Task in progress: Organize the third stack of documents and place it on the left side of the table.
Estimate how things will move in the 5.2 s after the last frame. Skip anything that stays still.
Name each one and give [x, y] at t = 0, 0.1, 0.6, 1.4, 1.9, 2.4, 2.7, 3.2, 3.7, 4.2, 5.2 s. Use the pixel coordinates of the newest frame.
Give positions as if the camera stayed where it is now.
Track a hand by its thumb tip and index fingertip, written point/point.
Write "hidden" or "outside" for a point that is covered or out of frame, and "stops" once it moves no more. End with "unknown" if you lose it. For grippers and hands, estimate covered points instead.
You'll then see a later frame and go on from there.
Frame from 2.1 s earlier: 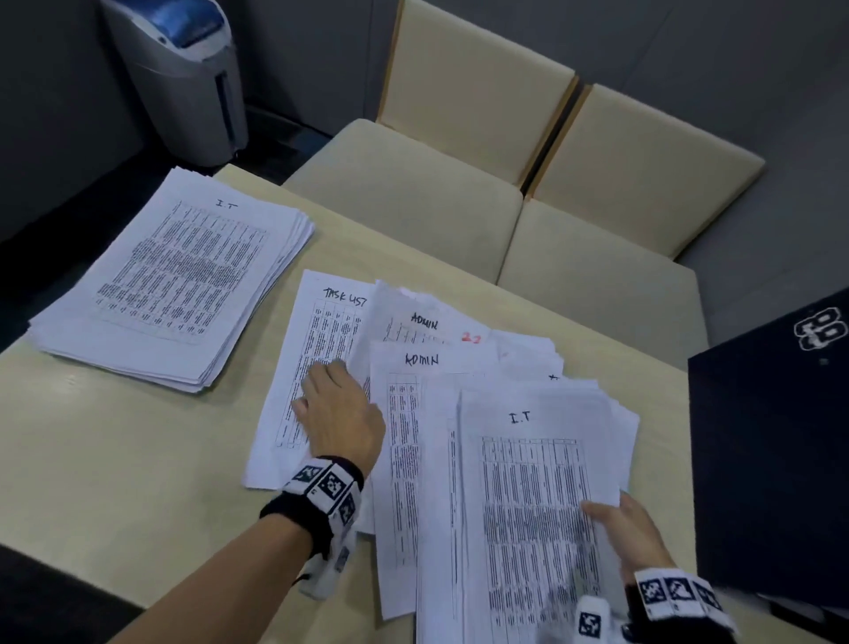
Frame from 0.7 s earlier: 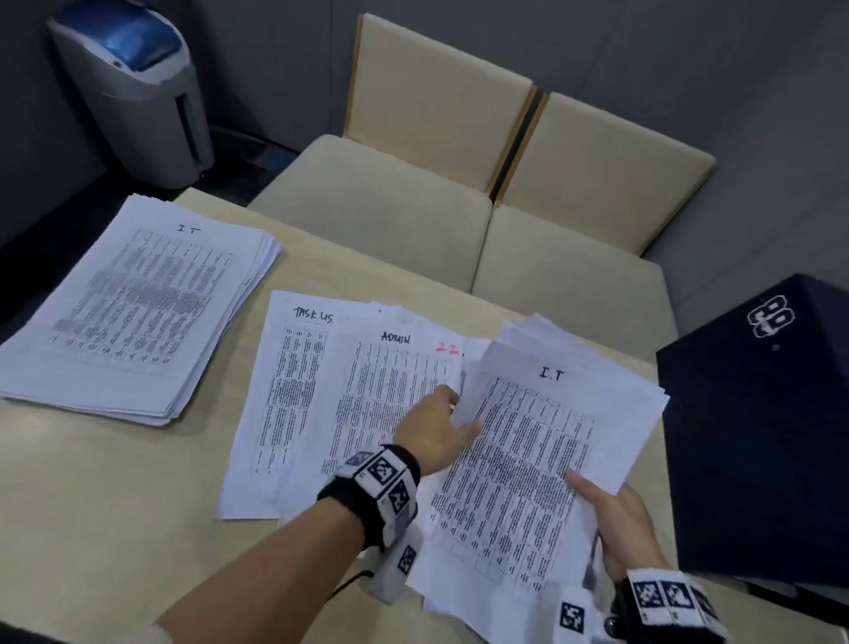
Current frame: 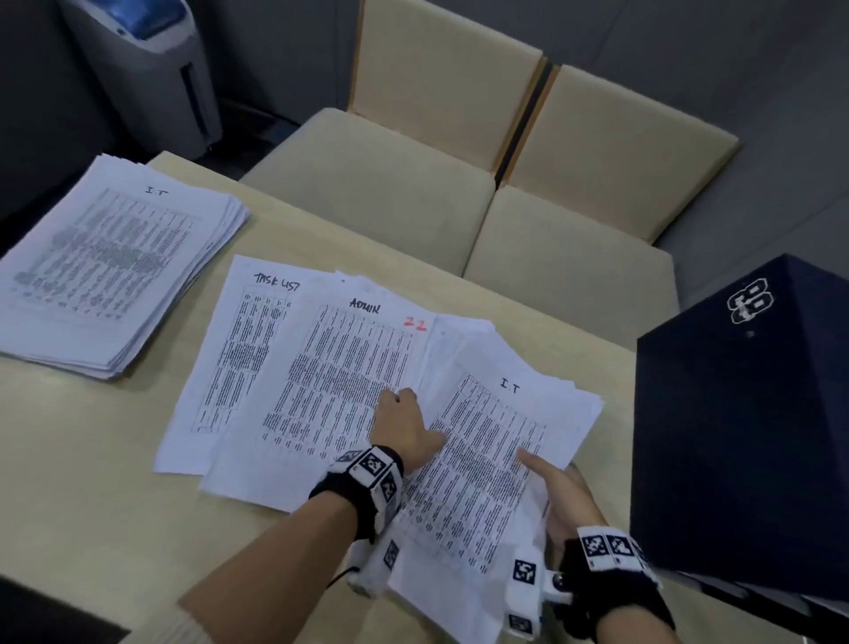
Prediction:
paper stack headed I.T: [484, 471] [484, 470] [604, 367] [596, 363] [488, 252] [93, 221] [147, 269] [103, 264] stops
paper stack headed ADMIN 22: [329, 392] [329, 392] [329, 392] [329, 392] [329, 392] [329, 392] [329, 392] [305, 388] [407, 432] [411, 429] [432, 239]
left hand: [443, 432]/[410, 395] [443, 431]/[409, 396] [532, 373]/[497, 342] [523, 377]/[509, 355] [385, 320]/[355, 335] [9, 233]/outside [78, 276]/[13, 265] [238, 337]/[194, 321] [300, 358]/[269, 339] [363, 400]/[344, 373] [333, 245]/[315, 209]
right hand: [513, 454]/[527, 442] [517, 453]/[521, 447] [671, 411]/[677, 386] [584, 396]/[605, 391] [500, 298]/[519, 275] [348, 389]/[362, 387] [376, 395]/[400, 396] [357, 396]/[368, 409] [449, 435]/[484, 457] [450, 418]/[477, 418] [446, 295]/[460, 267]

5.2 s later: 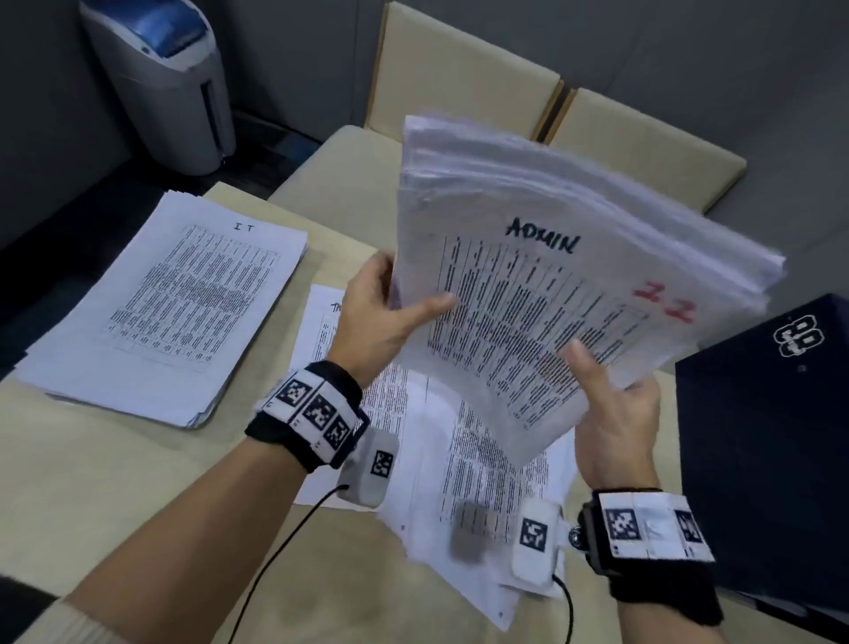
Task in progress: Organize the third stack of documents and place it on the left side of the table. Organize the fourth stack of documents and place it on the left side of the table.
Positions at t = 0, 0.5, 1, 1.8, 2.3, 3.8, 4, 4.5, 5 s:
paper stack headed ADMIN 22: [550, 299] [520, 308] [348, 259] [199, 303] [199, 303] [199, 303] [199, 303] [199, 303] hidden
paper stack headed TASKLIST: [444, 458] [444, 458] [444, 458] [444, 458] [484, 446] [566, 374] [505, 389] [186, 220] [103, 260]
left hand: [452, 301]/[423, 263] [421, 326]/[419, 333] [238, 263]/[244, 256] [330, 378]/[299, 354] [366, 408]/[371, 386] [461, 353]/[428, 309] [408, 358]/[391, 323] [242, 241]/[242, 244] [155, 277]/[124, 264]
right hand: [569, 353]/[578, 326] [529, 338]/[540, 340] [406, 254]/[396, 256] [547, 484]/[564, 483] [543, 478]/[544, 473] [551, 358]/[568, 329] [486, 381]/[504, 364] [339, 273]/[357, 261] [260, 314]/[296, 311]

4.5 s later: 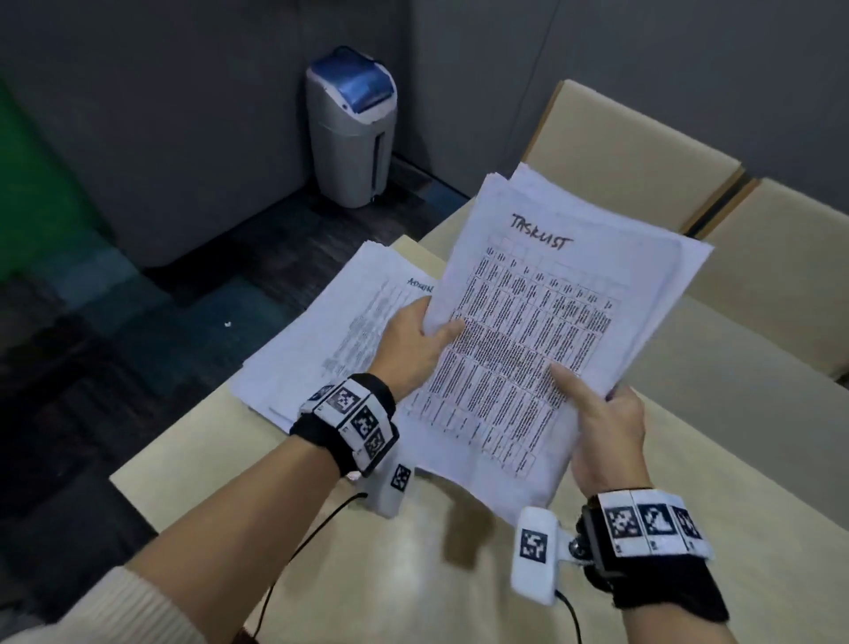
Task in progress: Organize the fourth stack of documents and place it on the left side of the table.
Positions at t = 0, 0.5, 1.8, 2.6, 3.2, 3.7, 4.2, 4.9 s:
paper stack headed TASKLIST: [524, 345] [390, 364] outside outside outside outside outside outside
thick pile of I.T documents: hidden [335, 459] outside outside outside outside hidden hidden
left hand: [461, 317]/[453, 316] [349, 318]/[323, 299] outside/[716, 582] outside/[741, 610] [730, 629]/[707, 622] [728, 612]/[710, 629] [737, 596]/[714, 618] [723, 613]/[701, 606]
right hand: [550, 368]/[564, 357] [432, 374]/[460, 375] outside outside outside outside outside outside

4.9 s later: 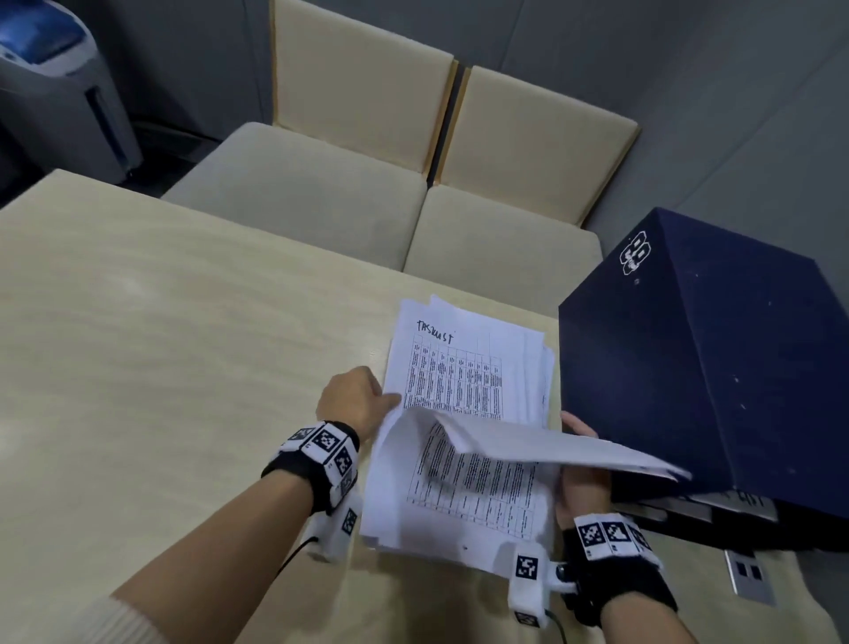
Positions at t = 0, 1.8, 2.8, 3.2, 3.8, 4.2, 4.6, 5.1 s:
paper stack headed TASKLIST: [475, 458] [490, 448] [480, 458] [469, 449] [474, 468] [477, 460] stops
left hand: [394, 392]/[377, 394] [402, 423]/[436, 413] [401, 371]/[383, 403] [395, 415]/[410, 418] [389, 405]/[376, 430] [386, 432]/[416, 431] [384, 415]/[386, 421] [373, 400]/[389, 416]
right hand: [556, 438]/[552, 423] [573, 457]/[578, 465] [568, 452]/[548, 451] [527, 440]/[533, 430] [546, 449]/[549, 445] [528, 432]/[528, 425] [537, 454]/[541, 442] [538, 447]/[543, 441]

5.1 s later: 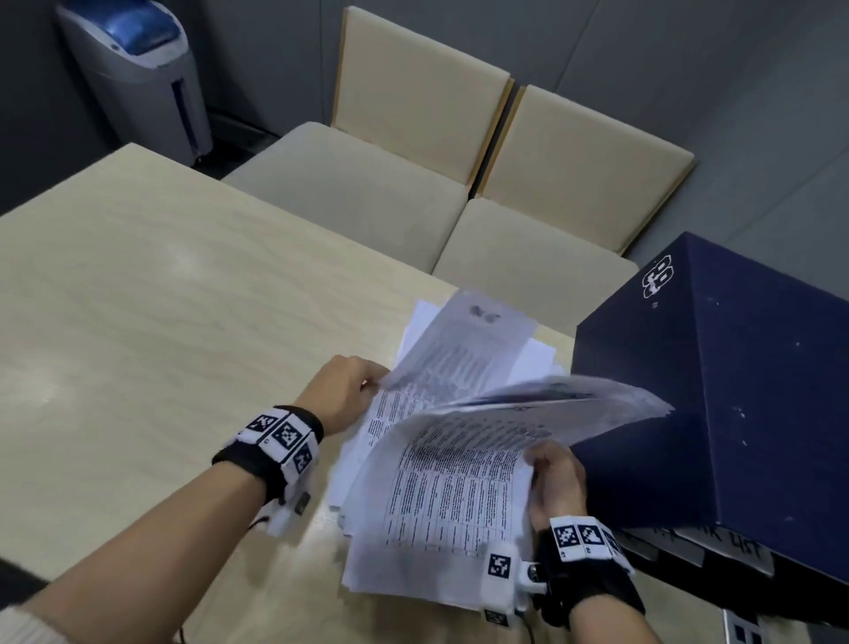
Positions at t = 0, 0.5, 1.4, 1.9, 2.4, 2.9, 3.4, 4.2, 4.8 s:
left hand: [369, 384]/[381, 401] [387, 427]/[420, 421] [376, 400]/[401, 405] [403, 374]/[399, 366] [391, 377]/[406, 376] [395, 392]/[398, 389] [380, 391]/[374, 403] [386, 411]/[403, 398] [383, 367]/[369, 372]
right hand: [528, 459]/[533, 453] [545, 452]/[536, 442] [527, 447]/[532, 439] [542, 467]/[552, 464] [537, 458]/[543, 452] [541, 451]/[553, 450] [541, 449]/[539, 441] [532, 446]/[537, 435] [544, 457]/[545, 450]

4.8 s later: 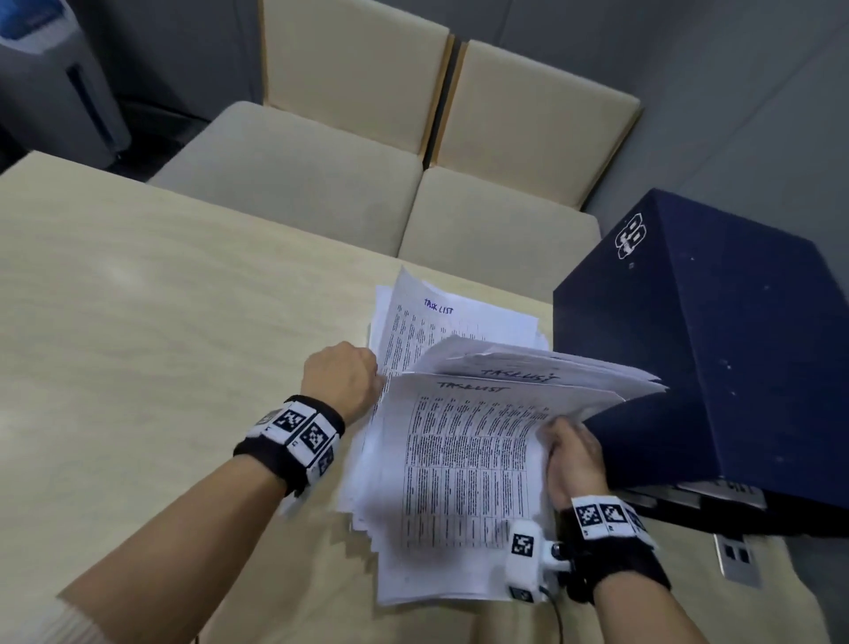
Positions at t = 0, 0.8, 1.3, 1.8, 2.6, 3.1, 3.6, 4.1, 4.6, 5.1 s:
paper stack headed TASKLIST: [471, 458] [469, 441] [467, 436] [471, 451] [469, 453] [470, 441] [485, 378] [531, 319] [529, 330] [304, 224]
left hand: [372, 369]/[358, 375] [367, 373]/[358, 384] [387, 374]/[389, 382] [370, 377]/[360, 391] [365, 386]/[371, 398] [391, 387]/[408, 378] [442, 339]/[427, 313] [474, 279]/[438, 240] [428, 317]/[391, 278] [219, 279]/[210, 251]
right hand: [544, 430]/[544, 425] [532, 416]/[537, 401] [530, 424]/[533, 410] [543, 422]/[550, 410] [531, 420]/[540, 408] [535, 415]/[536, 405] [539, 354]/[542, 349] [563, 326]/[588, 310] [546, 338]/[547, 345] [325, 257]/[353, 236]

